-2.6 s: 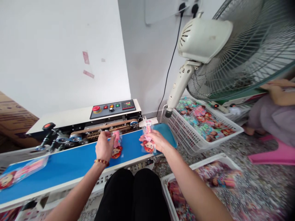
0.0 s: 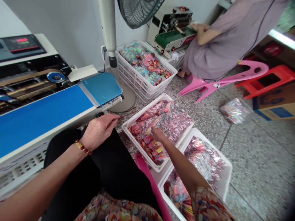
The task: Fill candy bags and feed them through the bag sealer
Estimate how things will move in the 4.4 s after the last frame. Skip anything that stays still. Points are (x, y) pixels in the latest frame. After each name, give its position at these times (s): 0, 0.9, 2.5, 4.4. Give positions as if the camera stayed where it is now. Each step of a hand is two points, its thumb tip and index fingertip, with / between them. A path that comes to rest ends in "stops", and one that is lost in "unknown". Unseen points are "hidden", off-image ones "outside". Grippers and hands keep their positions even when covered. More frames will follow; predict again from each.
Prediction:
left hand: (117, 121)/(120, 118) (117, 122)/(120, 120) (82, 74)/(82, 80) (61, 90)/(62, 93)
right hand: (151, 136)/(151, 131) (151, 133)/(149, 131) (87, 78)/(91, 75) (83, 81)/(83, 79)

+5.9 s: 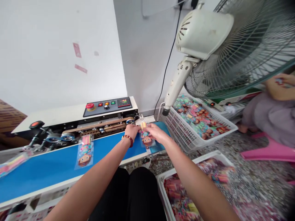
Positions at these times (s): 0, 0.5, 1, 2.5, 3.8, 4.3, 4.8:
bunch of cartoon candy bags: hidden hidden hidden outside (158, 143) (151, 136) (151, 134)
right hand: (142, 129)/(144, 128) (171, 147)/(170, 143) outside outside (156, 141)/(154, 135) (146, 133)/(147, 130) (146, 131)/(146, 128)

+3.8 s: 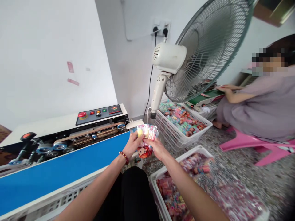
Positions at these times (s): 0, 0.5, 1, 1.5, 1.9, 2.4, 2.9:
bunch of cartoon candy bags: (146, 141) (140, 136) (140, 135) (138, 135) (141, 135) (137, 134) (142, 134)
cartoon bag of yellow and pink candy: hidden hidden (121, 140) (79, 158) (79, 158) (79, 158) hidden
cartoon bag of pink candy: hidden hidden hidden hidden (132, 136) (104, 145) (57, 162)
right hand: (143, 139)/(142, 135) (136, 134)/(136, 132) (136, 132)/(135, 130) (136, 131)/(135, 130) (138, 131)/(138, 129) (134, 132)/(134, 130) (137, 130)/(138, 129)

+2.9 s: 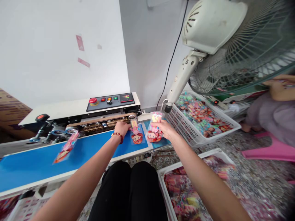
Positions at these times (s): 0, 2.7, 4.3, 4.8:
bunch of cartoon candy bags: hidden hidden (164, 139) (155, 131)
right hand: (149, 124)/(150, 123) outside/(214, 219) (165, 139)/(160, 135) (152, 126)/(151, 123)

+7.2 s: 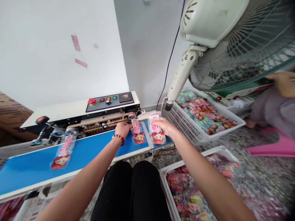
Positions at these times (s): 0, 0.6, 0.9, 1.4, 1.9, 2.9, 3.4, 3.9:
bunch of cartoon candy bags: (157, 130) (150, 130) (153, 129) (152, 129) (159, 129) (155, 130) (148, 129) (149, 131)
cartoon bag of pink candy: (137, 131) (94, 145) (94, 145) (94, 145) hidden hidden hidden hidden
cartoon bag of pink candy: hidden hidden hidden hidden (144, 131) (69, 150) (69, 150) hidden
left hand: (131, 125)/(131, 128) (143, 124)/(143, 129) (145, 123)/(143, 128) (144, 124)/(143, 127) (136, 123)/(137, 127) unknown

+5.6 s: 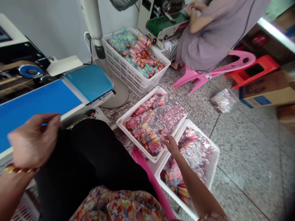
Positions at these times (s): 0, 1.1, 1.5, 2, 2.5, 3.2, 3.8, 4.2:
bunch of cartoon candy bags: hidden hidden (152, 143) (108, 107) (89, 81) (81, 80) (73, 79) (82, 82)
left hand: (57, 120)/(57, 116) (94, 128)/(96, 123) (122, 132)/(123, 124) (108, 105)/(104, 95) (86, 82)/(80, 75) unknown
right hand: (162, 140)/(164, 138) (157, 149)/(158, 145) (156, 143)/(157, 139) (111, 88)/(109, 80) (78, 78)/(78, 76) (72, 75)/(74, 73) (65, 75)/(68, 75) (74, 74)/(76, 75)

